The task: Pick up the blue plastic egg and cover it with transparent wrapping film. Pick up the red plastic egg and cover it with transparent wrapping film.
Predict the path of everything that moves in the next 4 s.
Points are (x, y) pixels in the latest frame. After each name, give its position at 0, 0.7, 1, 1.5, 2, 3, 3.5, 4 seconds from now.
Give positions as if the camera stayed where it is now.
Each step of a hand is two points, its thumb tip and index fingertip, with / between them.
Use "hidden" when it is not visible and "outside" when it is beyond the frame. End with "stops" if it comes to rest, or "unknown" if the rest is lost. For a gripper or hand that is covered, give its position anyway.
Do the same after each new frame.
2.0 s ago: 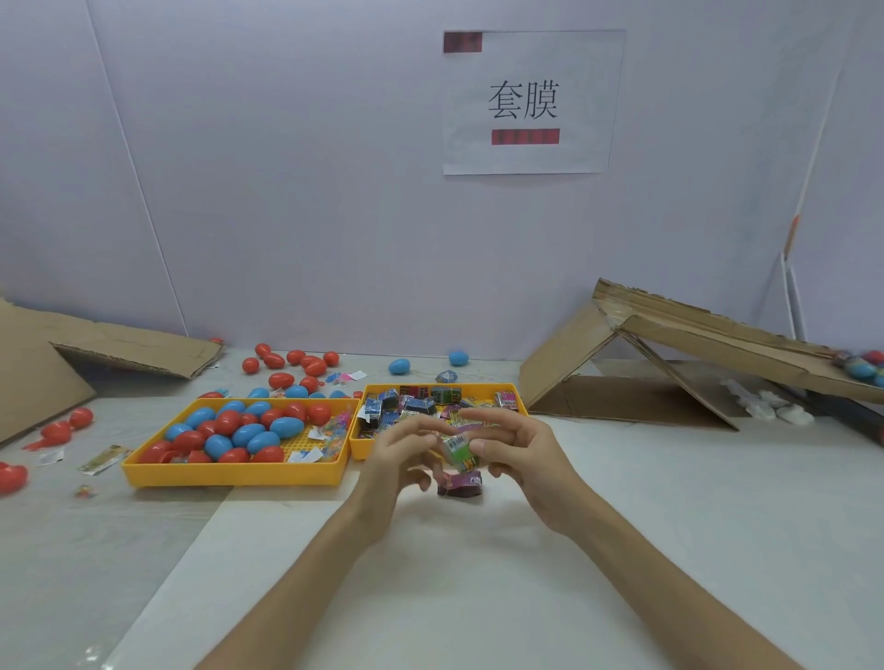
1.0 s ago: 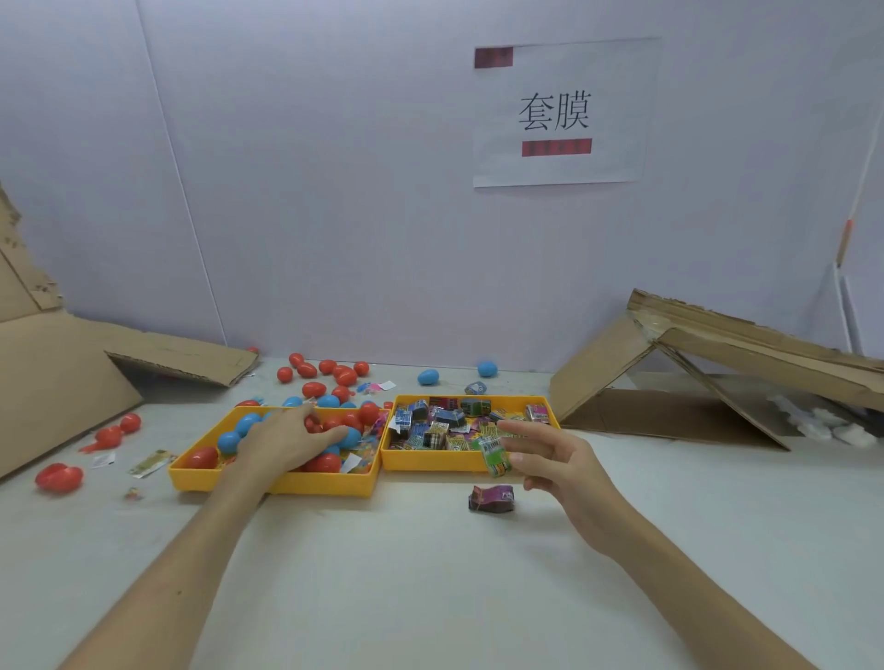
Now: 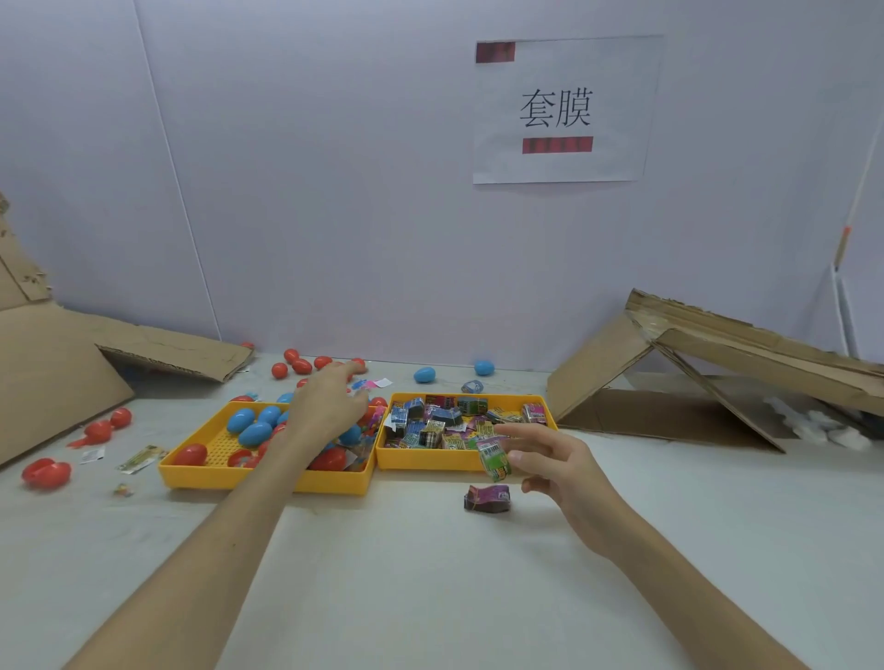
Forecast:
green printed film sleeve: (493, 456) (501, 453) (507, 456) (508, 462) (509, 460) (510, 444) (523, 437) (523, 435)
red plastic egg: hidden hidden (372, 380) (372, 366) (366, 365) (476, 418) (482, 432) (488, 443)
left hand: (358, 390)/(363, 362) (384, 394)/(381, 402) (373, 361)/(372, 368) (369, 347)/(370, 350) (359, 339)/(366, 371) (481, 415)/(485, 400) (486, 442)/(491, 416) (481, 428)/(499, 440)
right hand: (505, 456)/(495, 428) (514, 447)/(500, 430) (518, 447)/(501, 433) (512, 450)/(499, 442) (516, 448)/(499, 440) (523, 449)/(515, 414) (535, 440)/(531, 410) (529, 432)/(529, 409)

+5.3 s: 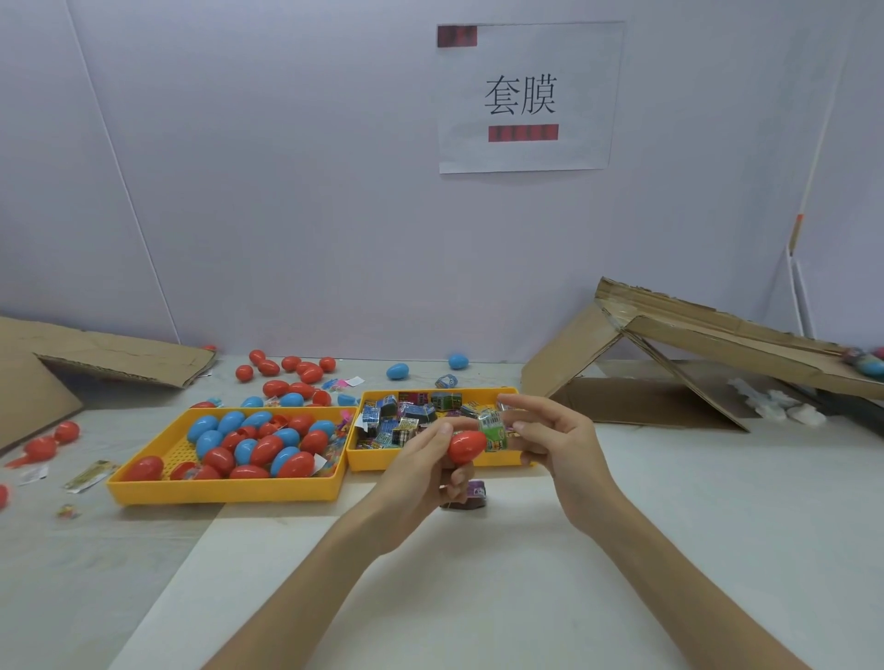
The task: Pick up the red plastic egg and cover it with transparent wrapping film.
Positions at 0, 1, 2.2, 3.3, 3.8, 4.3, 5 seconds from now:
green printed film sleeve: (495, 434) (480, 435) (476, 445) (470, 449) (469, 454) (474, 444) (460, 422)
left hand: (454, 425)/(482, 429) (458, 420)/(475, 431) (455, 419)/(478, 430) (456, 422)/(471, 440) (460, 429)/(467, 454) (466, 436)/(473, 446) (451, 423)/(492, 428)
right hand: (514, 427)/(498, 398) (482, 442)/(478, 422) (480, 449)/(476, 442) (473, 454)/(474, 449) (467, 462)/(471, 458) (471, 448)/(477, 411) (468, 455)/(473, 419)

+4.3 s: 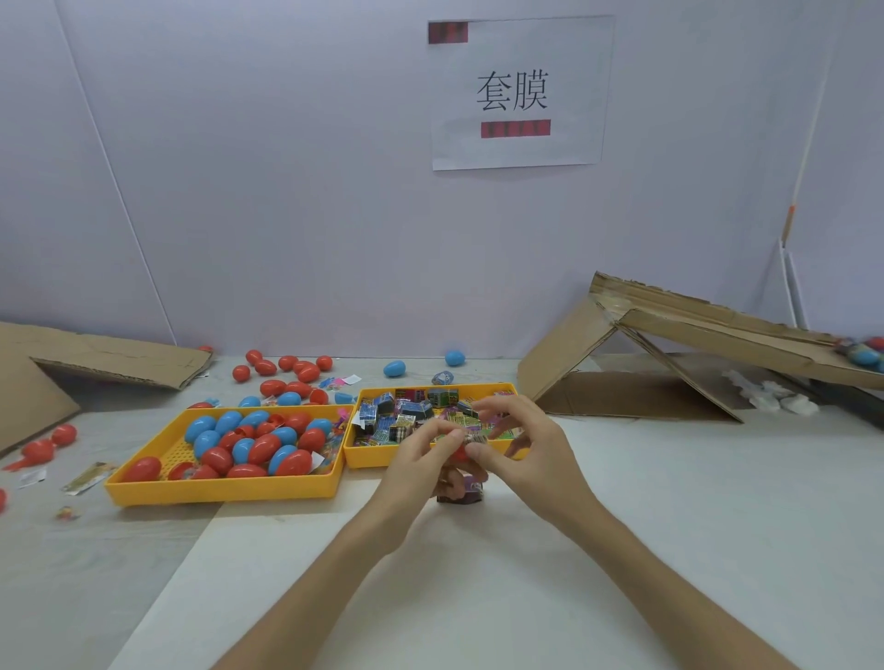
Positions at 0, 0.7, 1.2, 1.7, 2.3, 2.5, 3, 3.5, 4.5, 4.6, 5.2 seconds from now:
green printed film sleeve: (470, 439) (456, 418) (460, 415) (461, 416) (457, 415) (453, 414) (459, 416) (457, 418) (461, 423) (461, 423) (459, 437)
red plastic egg: (461, 450) (455, 430) (463, 427) (464, 428) (464, 423) (462, 426) (465, 429) (461, 431) (465, 432) (465, 432) (456, 440)
left hand: (462, 431)/(470, 442) (447, 419)/(487, 423) (455, 421)/(499, 444) (449, 421)/(494, 444) (457, 425)/(455, 404) (453, 420)/(455, 405) (457, 423)/(455, 406) (456, 424)/(458, 406) (461, 430)/(465, 413) (460, 427)/(463, 410) (480, 449)/(470, 411)

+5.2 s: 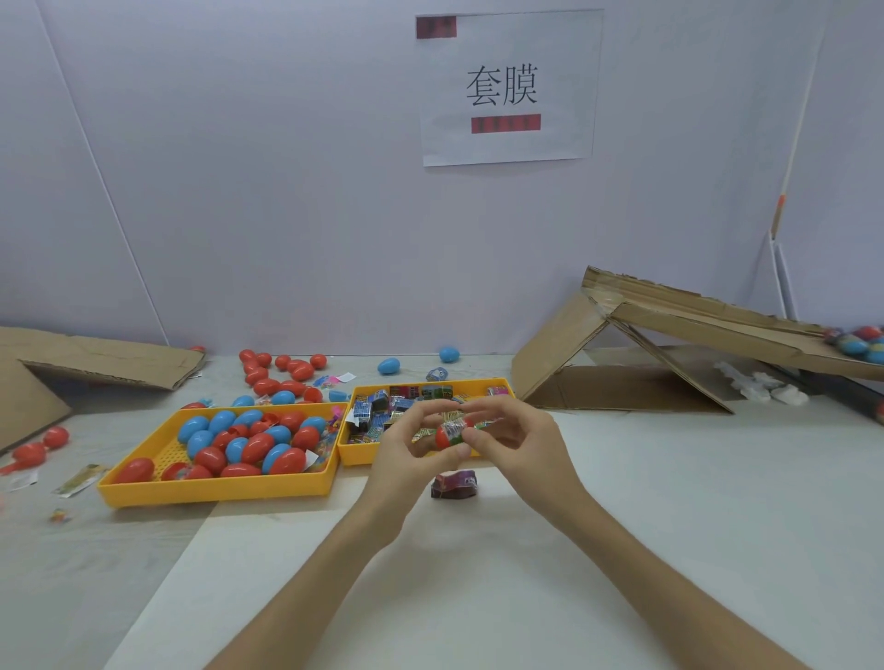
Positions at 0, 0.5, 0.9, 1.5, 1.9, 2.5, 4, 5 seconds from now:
red plastic egg: (449, 435) (457, 424) (458, 426) (453, 421) (459, 420) (457, 425) (458, 427) (464, 428)
left hand: (472, 444)/(462, 406) (455, 428)/(453, 408) (450, 431)/(450, 405) (448, 426)/(441, 422) (445, 429)/(445, 421) (443, 430)/(447, 431) (462, 435)/(453, 405) (445, 425)/(452, 406)
right hand: (462, 431)/(462, 406) (470, 419)/(467, 415) (471, 422)/(466, 417) (462, 430)/(465, 414) (467, 429)/(476, 419) stops

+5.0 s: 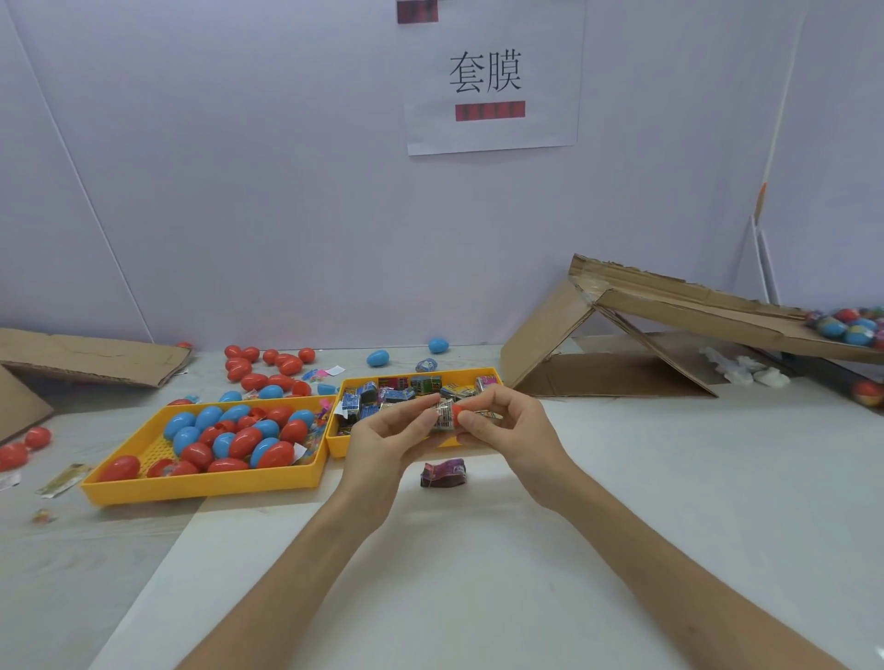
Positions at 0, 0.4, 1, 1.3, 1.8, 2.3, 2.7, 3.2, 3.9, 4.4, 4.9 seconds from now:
green printed film sleeve: (445, 416) (442, 419) (454, 407) (458, 390) (806, 319) stops
red plastic egg: (450, 416) (448, 417) (449, 407) (466, 390) (803, 319) stops
pink printed film sleeve: (445, 470) (445, 470) (445, 470) (445, 470) (445, 470) (446, 472) (466, 462) (469, 440) (468, 427) (453, 442) (447, 428)
red plastic egg: hidden hidden hidden hidden hidden hidden hidden hidden (347, 395) (411, 443) (412, 440)
left hand: (433, 414)/(439, 395) (436, 426)/(439, 398) (424, 396)/(432, 398) (441, 430)/(443, 436) (440, 482)/(451, 439) (442, 481)/(449, 442) (442, 484)/(446, 449) (376, 405)/(384, 397) (357, 379)/(365, 369) (451, 430)/(455, 434) (447, 426)/(452, 436)
right hand: (458, 416)/(459, 412) (457, 421)/(457, 413) (468, 401)/(469, 410) (469, 389)/(463, 387) (491, 389)/(473, 392) (461, 475)/(441, 463) (466, 476)/(472, 475) (469, 449)/(477, 446) (467, 439)/(465, 435) (456, 437)/(456, 458) (459, 424)/(469, 437)

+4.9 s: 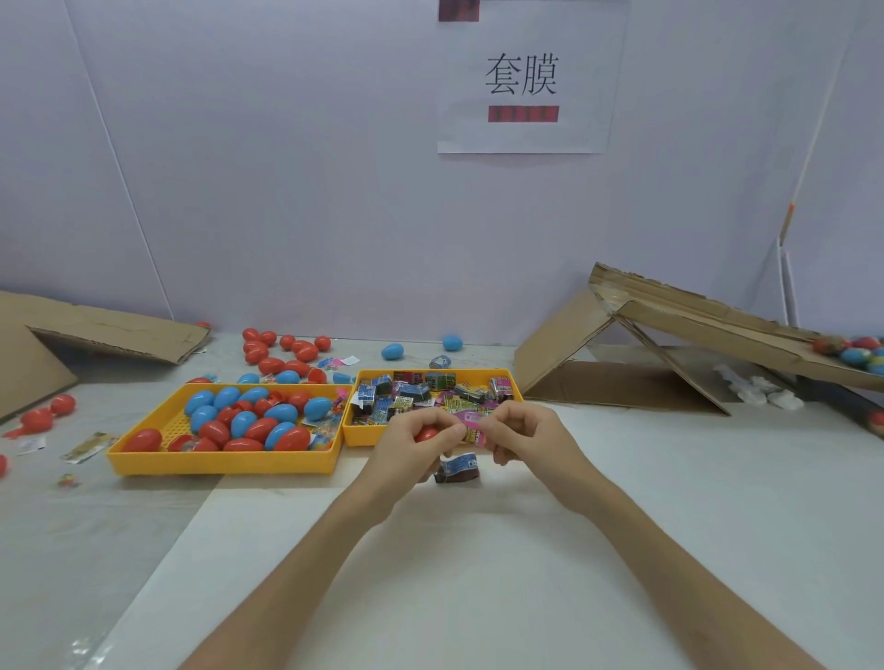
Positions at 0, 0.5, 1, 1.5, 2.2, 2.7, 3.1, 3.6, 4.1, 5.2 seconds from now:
red plastic egg: (428, 435) (440, 447) (449, 416) (454, 420) (446, 422) (454, 427) (459, 431) (458, 431) (457, 429) (461, 436)
left hand: (463, 424)/(468, 433) (458, 416)/(472, 432) (445, 407)/(453, 385) (455, 420)/(454, 388) (457, 424)/(456, 409) (468, 435)/(465, 409) (459, 427)/(467, 409) (462, 431)/(465, 408) (459, 428)/(458, 408) (464, 429)/(464, 415)
right hand: (476, 422)/(484, 436) (476, 423)/(474, 428) (480, 418)/(477, 432) (476, 423)/(478, 439) (463, 440)/(481, 437) (472, 433)/(484, 420) (476, 437)/(473, 430) (475, 434)/(475, 432) (477, 429)/(478, 428) (471, 435)/(471, 431)

